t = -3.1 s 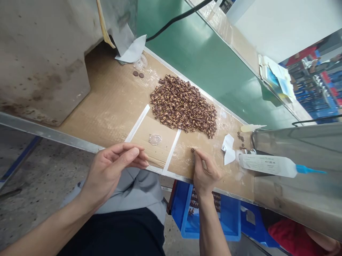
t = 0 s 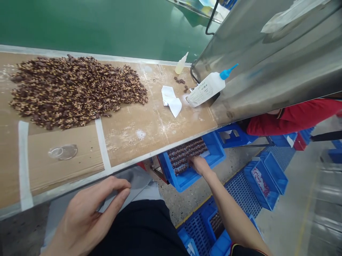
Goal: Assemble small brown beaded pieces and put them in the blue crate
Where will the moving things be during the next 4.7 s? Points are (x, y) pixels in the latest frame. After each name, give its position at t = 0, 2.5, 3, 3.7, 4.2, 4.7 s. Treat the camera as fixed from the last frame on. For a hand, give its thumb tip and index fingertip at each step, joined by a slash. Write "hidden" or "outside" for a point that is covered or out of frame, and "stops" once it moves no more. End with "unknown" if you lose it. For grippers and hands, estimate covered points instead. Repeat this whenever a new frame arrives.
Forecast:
small brown and gold beaded piece: hidden hidden hidden (69, 181) (42, 200) (35, 219)
small round brown base: hidden hidden hidden outside (35, 204) (39, 221)

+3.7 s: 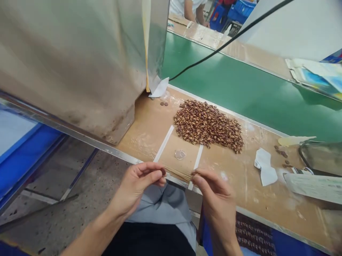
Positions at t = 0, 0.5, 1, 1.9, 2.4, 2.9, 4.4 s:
small brown and gold beaded piece: (193, 174) (182, 175) (182, 184) (197, 157) (182, 155) (181, 155) (199, 154)
small round brown base: (163, 171) (178, 173) (178, 185) hidden hidden hidden hidden
left hand: (166, 173)/(163, 168) (181, 172)/(176, 172) (182, 184)/(176, 187) (164, 154)/(165, 152) (162, 154)/(165, 151) (163, 151)/(166, 150) (172, 160)/(174, 158)
right hand: (196, 176)/(198, 173) (187, 175)/(186, 174) (183, 182)/(183, 182) (199, 159)/(201, 156) (186, 154)/(183, 155) (185, 154)/(183, 154) (202, 154)/(203, 151)

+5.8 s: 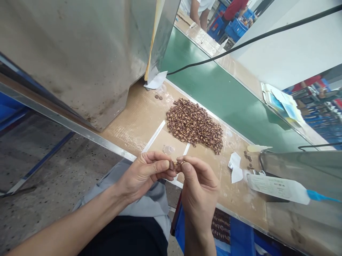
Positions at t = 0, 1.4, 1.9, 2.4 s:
left hand: (173, 163)/(171, 162) (176, 164)/(172, 164) (177, 163)/(172, 165) (177, 158)/(176, 160)
right hand: (185, 162)/(185, 160) (180, 167)/(181, 167) (180, 170)/(180, 169) (186, 168)/(185, 166)

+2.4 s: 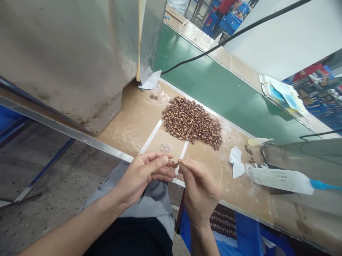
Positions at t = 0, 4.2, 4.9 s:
small brown and gold beaded piece: (177, 164) (227, 157) (227, 157)
small round brown base: (174, 165) (225, 157) (225, 157)
right hand: (183, 166)/(181, 164) (198, 152)/(195, 151) (188, 156)/(189, 154)

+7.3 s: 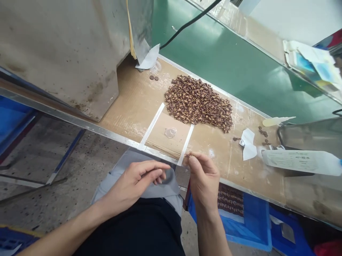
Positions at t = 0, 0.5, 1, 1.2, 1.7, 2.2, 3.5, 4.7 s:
small brown and gold beaded piece: (188, 156) (172, 158) (162, 155) (161, 153) (162, 150) (162, 158) (195, 142) (164, 177)
small round brown base: hidden hidden hidden hidden (159, 149) (160, 159) hidden hidden
left hand: (162, 169)/(170, 171) (165, 151)/(171, 153) (154, 144)/(154, 143) (154, 143)/(156, 143) (160, 148)/(158, 153) (163, 157)/(160, 160) (153, 141)/(162, 134) (164, 184)/(174, 164)
right hand: (190, 155)/(190, 153) (175, 158)/(176, 156) (166, 153)/(166, 152) (164, 152)/(165, 150) (165, 151)/(164, 150) (165, 158)/(164, 157) (197, 144)/(195, 143) (164, 176)/(165, 176)

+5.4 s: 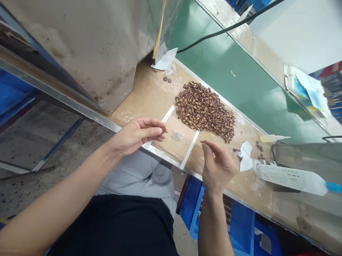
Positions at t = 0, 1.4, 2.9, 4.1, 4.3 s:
small brown and gold beaded piece: (203, 142) (178, 135) (202, 140) (197, 150) (194, 150)
left hand: (164, 132)/(164, 128) (160, 131)/(162, 129) (185, 145)/(186, 143) (185, 148)/(183, 148) (183, 149)/(181, 151)
right hand: (204, 144)/(202, 142) (186, 135)/(180, 136) (205, 139)/(202, 138) (200, 151)/(202, 150) (197, 152)/(200, 150)

